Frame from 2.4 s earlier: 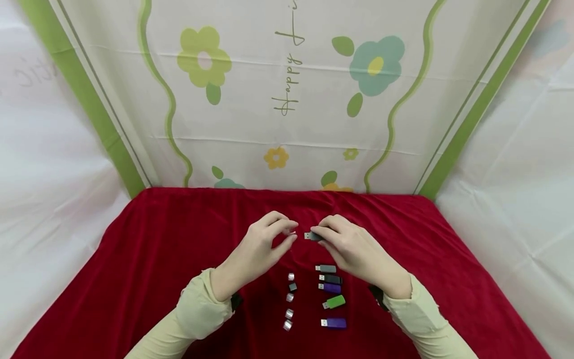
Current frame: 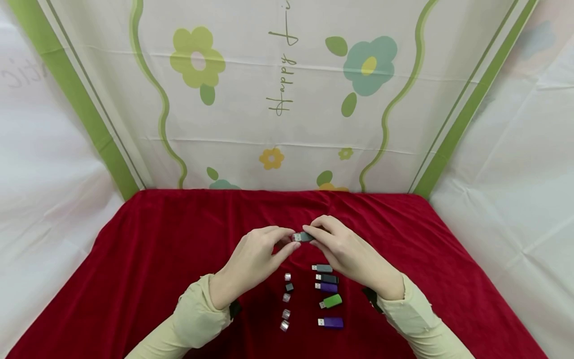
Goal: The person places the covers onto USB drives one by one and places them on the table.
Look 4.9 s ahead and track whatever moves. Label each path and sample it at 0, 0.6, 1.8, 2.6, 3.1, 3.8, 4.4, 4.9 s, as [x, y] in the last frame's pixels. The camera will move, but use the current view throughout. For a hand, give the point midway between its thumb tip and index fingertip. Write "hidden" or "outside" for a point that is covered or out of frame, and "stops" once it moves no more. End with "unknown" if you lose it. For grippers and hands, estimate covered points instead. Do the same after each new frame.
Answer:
gray USB drive: [303, 237] [303, 238] [302, 239] [302, 241] [302, 244] [309, 241] [314, 246] [311, 252]
clear USB cap: [291, 238] [292, 239] [293, 239] [296, 241] [297, 245] [302, 242] [309, 247] [305, 253]
left hand: [297, 247] [297, 247] [297, 248] [298, 250] [295, 256] [291, 252] [289, 256] [287, 258]
right hand: [308, 239] [308, 239] [309, 240] [311, 242] [310, 246] [313, 245] [319, 250] [316, 257]

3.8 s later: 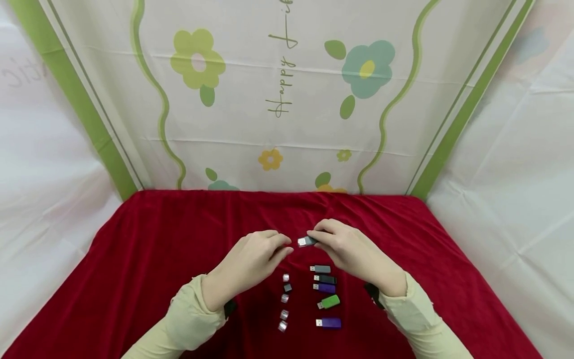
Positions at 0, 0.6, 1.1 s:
right hand: [312, 245] [318, 250] [315, 257]

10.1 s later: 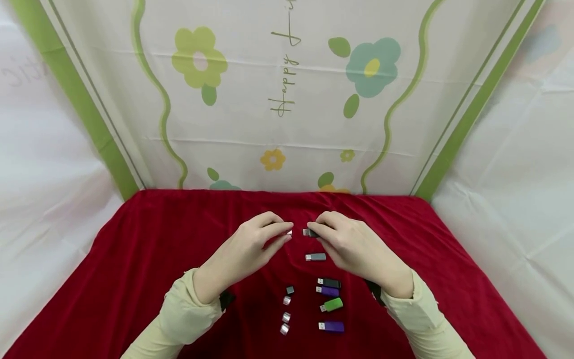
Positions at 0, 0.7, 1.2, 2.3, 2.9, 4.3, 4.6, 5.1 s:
gray USB drive: [311, 232] [305, 234] [306, 235] [301, 239] stops

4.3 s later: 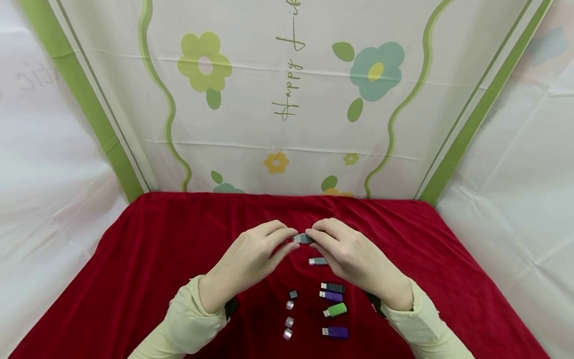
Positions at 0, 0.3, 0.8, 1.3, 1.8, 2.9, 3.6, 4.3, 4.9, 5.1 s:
gray USB drive: [303, 238] [303, 239] [303, 240] [303, 245] [312, 257] [321, 271] stops
clear USB cap: [295, 239] [295, 240] [295, 240] [296, 245] [306, 257] [313, 270] stops
black USB drive: [332, 287] [332, 287] [332, 287] [332, 287] [332, 287] [332, 287] [332, 287] [328, 286] [330, 277] [331, 263]
left hand: [297, 245] [296, 245] [296, 247] [296, 252] [288, 256] [290, 267] [292, 275] [290, 280] [287, 284] [288, 289]
right hand: [310, 241] [310, 241] [311, 242] [309, 248] [319, 262] [338, 276] [340, 288] [341, 291] [343, 283] [340, 271]

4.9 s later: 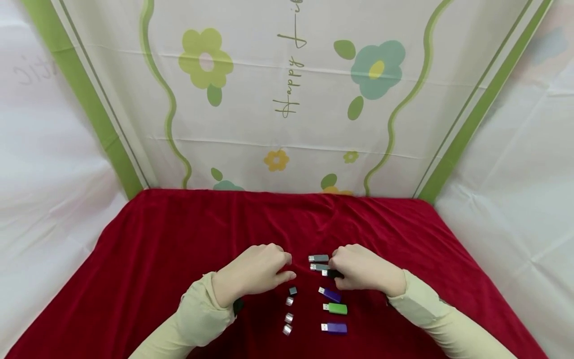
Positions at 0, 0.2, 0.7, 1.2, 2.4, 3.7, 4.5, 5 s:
black USB drive: [331, 273] [332, 259] [326, 245] [329, 244] [334, 241] [327, 237] stops
black USB cap: [292, 290] [292, 290] [294, 289] [296, 288] [296, 286] [294, 232] [299, 237] [298, 238]
left hand: [288, 280] [289, 285] [292, 295] [295, 298] [294, 291] [298, 238] [302, 244] [301, 246]
right hand: [343, 279] [340, 268] [332, 254] [333, 253] [338, 249] [329, 243] stops

